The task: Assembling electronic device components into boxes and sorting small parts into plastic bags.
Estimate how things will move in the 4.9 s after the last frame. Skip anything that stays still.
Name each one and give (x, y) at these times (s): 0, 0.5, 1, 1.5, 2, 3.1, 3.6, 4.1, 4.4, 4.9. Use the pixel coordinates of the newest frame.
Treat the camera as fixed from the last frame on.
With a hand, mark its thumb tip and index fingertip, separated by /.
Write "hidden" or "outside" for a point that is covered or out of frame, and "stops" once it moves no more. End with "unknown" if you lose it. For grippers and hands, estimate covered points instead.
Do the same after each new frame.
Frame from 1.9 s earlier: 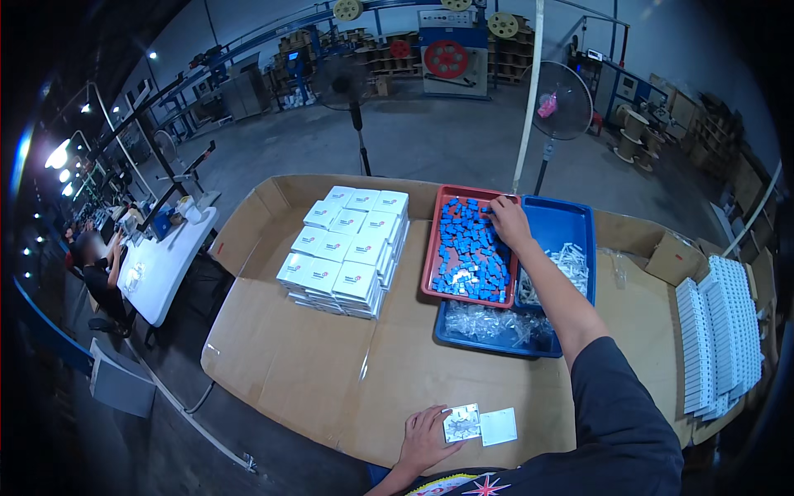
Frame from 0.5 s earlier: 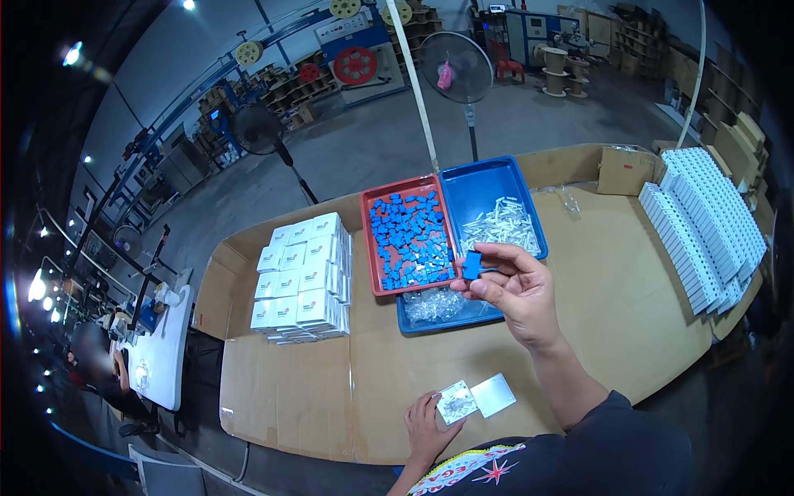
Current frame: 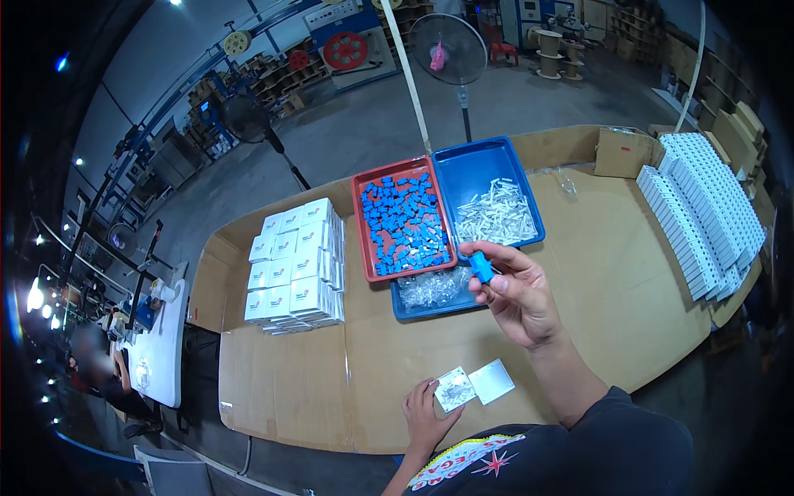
small blue plastic adapter: (481, 267) (479, 271) (458, 287) (471, 361) (445, 378) (433, 373) (433, 371) (423, 377) (434, 388) (459, 396)
white square plastic box base: (454, 388) (454, 388) (454, 388) (452, 389) (450, 391) (445, 385) (445, 383) (431, 391) (424, 395) (437, 391)
white square lid with logo: (491, 382) (491, 382) (491, 382) (491, 382) (491, 382) (491, 382) (495, 376) (497, 355) (487, 354) (475, 348)
right hand: (492, 280)/(476, 241) (503, 263)/(477, 255) (471, 288)/(453, 271) (475, 369)/(466, 352) (453, 384)/(443, 369) (471, 385)/(458, 366) (507, 389)/(496, 371) (499, 353)/(503, 334) (481, 374)/(487, 343) (488, 328)/(455, 329)

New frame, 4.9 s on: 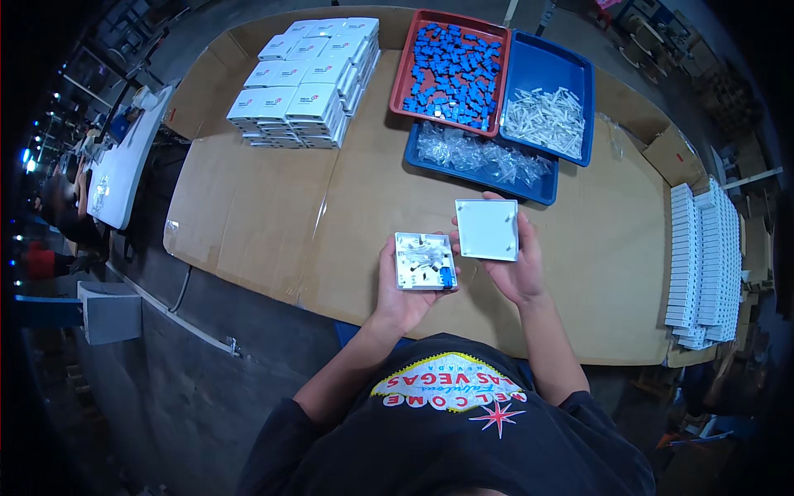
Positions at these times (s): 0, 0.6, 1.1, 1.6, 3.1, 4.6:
small blue plastic adapter: (447, 277) (459, 285) (460, 290) (462, 284) (458, 295) hidden
white square plastic box base: (424, 262) (438, 271) (436, 277) (442, 276) (436, 283) (474, 256)
white square lid with logo: (486, 229) (439, 238) (438, 259) (442, 258) (433, 268) (472, 283)
left hand: (391, 237)/(441, 234) (403, 245)/(450, 250) (408, 247)/(450, 247) (415, 244)/(455, 246) (412, 251)/(451, 257) (469, 283)/(476, 254)
right hand: (520, 212)/(479, 197) (457, 242)/(433, 229) (439, 264)/(421, 246) (443, 253)/(425, 246) (433, 271)/(417, 261) (472, 302)/(504, 227)

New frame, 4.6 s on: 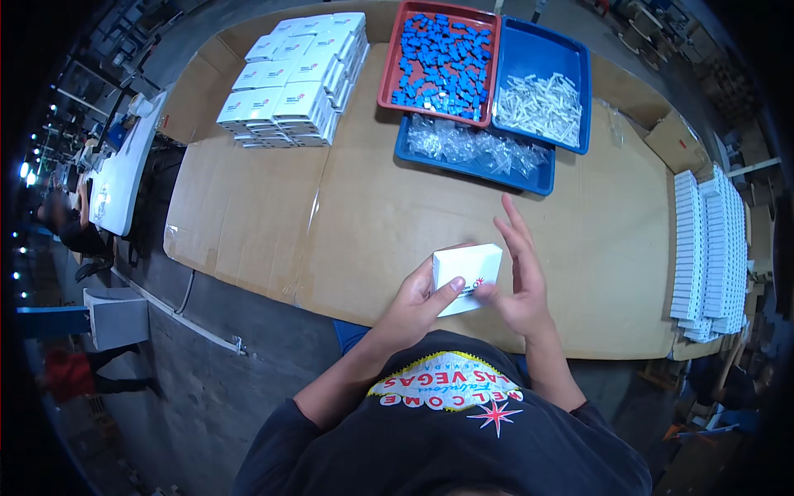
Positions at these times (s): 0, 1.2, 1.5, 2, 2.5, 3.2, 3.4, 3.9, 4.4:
white square plastic box base: (464, 252) (460, 263) (431, 223) (450, 267) (458, 246) (465, 273) stops
white square lid with logo: (465, 279) (461, 285) (440, 250) (451, 278) (457, 260) (464, 285) stops
left hand: (460, 280)/(467, 249) (457, 288)/(465, 253) (424, 243)/(435, 219) (457, 285)/(459, 254) (441, 264)/(435, 224) (457, 296)/(463, 259) (456, 297)/(461, 261) stops
right hand: (462, 300)/(493, 222) (482, 274)/(475, 252) (465, 273)/(468, 246) (468, 285)/(471, 255) (469, 275)/(474, 239) (468, 299)/(472, 264) stops

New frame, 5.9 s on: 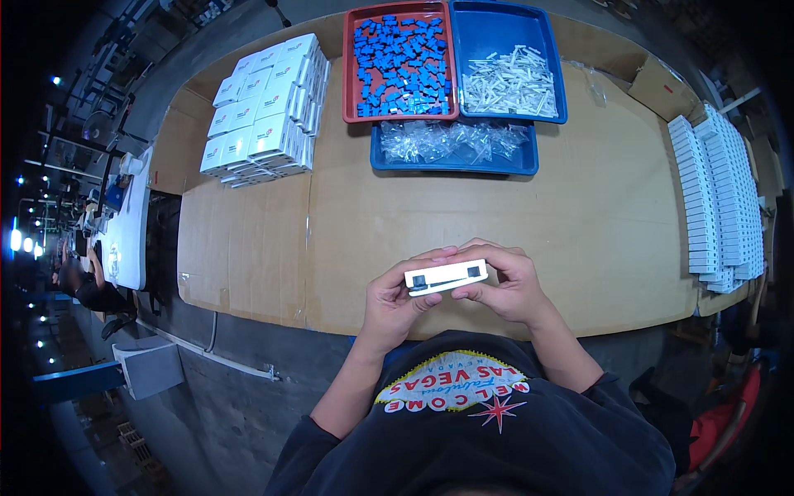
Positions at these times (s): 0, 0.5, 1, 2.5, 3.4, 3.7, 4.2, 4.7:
white square plastic box base: (445, 274) (446, 275) (443, 266) (440, 257) (442, 246) (438, 259) (449, 254) (444, 247)
white square lid with logo: (447, 286) (448, 285) (445, 276) (443, 270) (443, 262) (443, 269) (449, 265) (448, 259)
left hand: (440, 300)/(442, 263) (440, 300)/(443, 260) (438, 286)/(429, 257) (445, 276)/(432, 249) (439, 277)/(429, 251) (437, 285)/(432, 261) (433, 274)/(429, 252) (434, 267)/(427, 244)
right hand: (452, 296)/(450, 265) (453, 295)/(451, 264) (456, 283)/(454, 246) (454, 279)/(456, 253) (459, 268)/(456, 235) (451, 279)/(451, 256) (453, 270)/(457, 241) (459, 259)/(461, 240)

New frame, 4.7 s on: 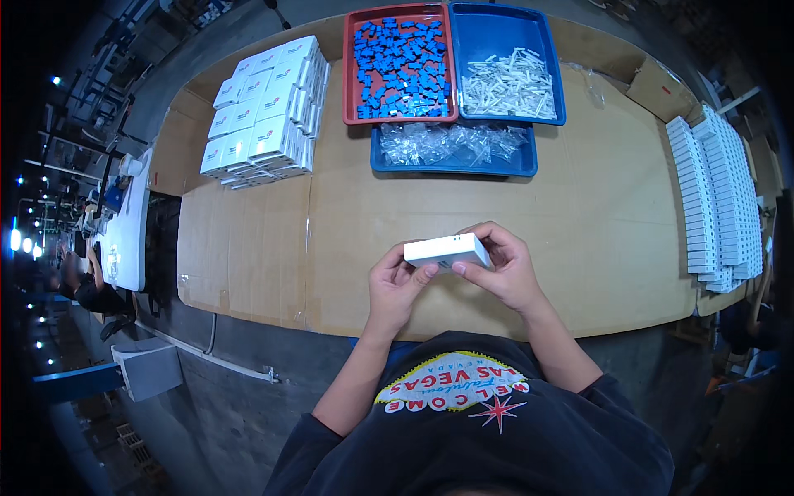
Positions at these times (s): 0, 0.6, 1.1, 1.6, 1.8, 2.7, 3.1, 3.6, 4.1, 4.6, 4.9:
white square plastic box base: (444, 248) (450, 239) (443, 252) (449, 255) (443, 249) (457, 248) (440, 242) (483, 226) (481, 249) (617, 249) (678, 219)
white square lid with logo: (448, 260) (450, 257) (445, 263) (449, 265) (443, 261) (457, 259) (459, 246) (463, 228) (474, 256) (613, 246) (676, 215)
left hand: (434, 268)/(427, 245) (433, 264)/(420, 238) (435, 270)/(425, 248) (437, 275)/(427, 250) (435, 264)/(422, 238) (442, 270)/(433, 244) (419, 251)/(439, 242) (471, 283)/(443, 222) (441, 311)/(434, 274) (503, 296)/(511, 270) (569, 287)/(578, 266)
right hand: (459, 260)/(461, 241) (463, 265)/(470, 228) (455, 270)/(454, 249) (455, 272)/(456, 250) (459, 265)/(461, 236) (465, 264)/(463, 238) (477, 248)/(463, 220) (453, 268)/(483, 189) (475, 275)/(488, 212) (601, 263)/(629, 234) (661, 222)/(687, 213)

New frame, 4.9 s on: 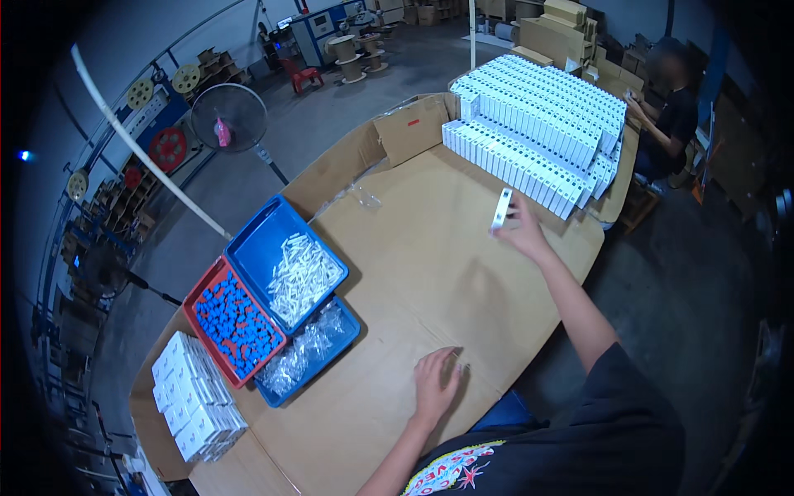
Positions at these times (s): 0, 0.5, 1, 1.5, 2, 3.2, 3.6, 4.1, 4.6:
white square plastic box base: (502, 210) (487, 111) (481, 110) hidden hidden hidden hidden hidden hidden
closed white box with logo: (161, 394) (161, 394) (161, 394) (161, 394) (161, 394) (156, 373) (132, 375) (206, 421) (330, 428)
left hand: (458, 370)/(451, 351) (476, 370)/(458, 347) (477, 373)/(461, 350) (480, 356)/(466, 341) (378, 411)/(370, 405) outside/(259, 494) (273, 495)/(257, 493) (266, 495)/(251, 494) (275, 483)/(277, 478)
right hand: (490, 233)/(507, 193) (476, 124)/(498, 104) (467, 119)/(481, 112) (469, 261)/(463, 250) (411, 347)/(407, 344) (160, 369)/(164, 354) (140, 368)/(136, 354) (224, 412)/(220, 387) (350, 392)/(333, 381)

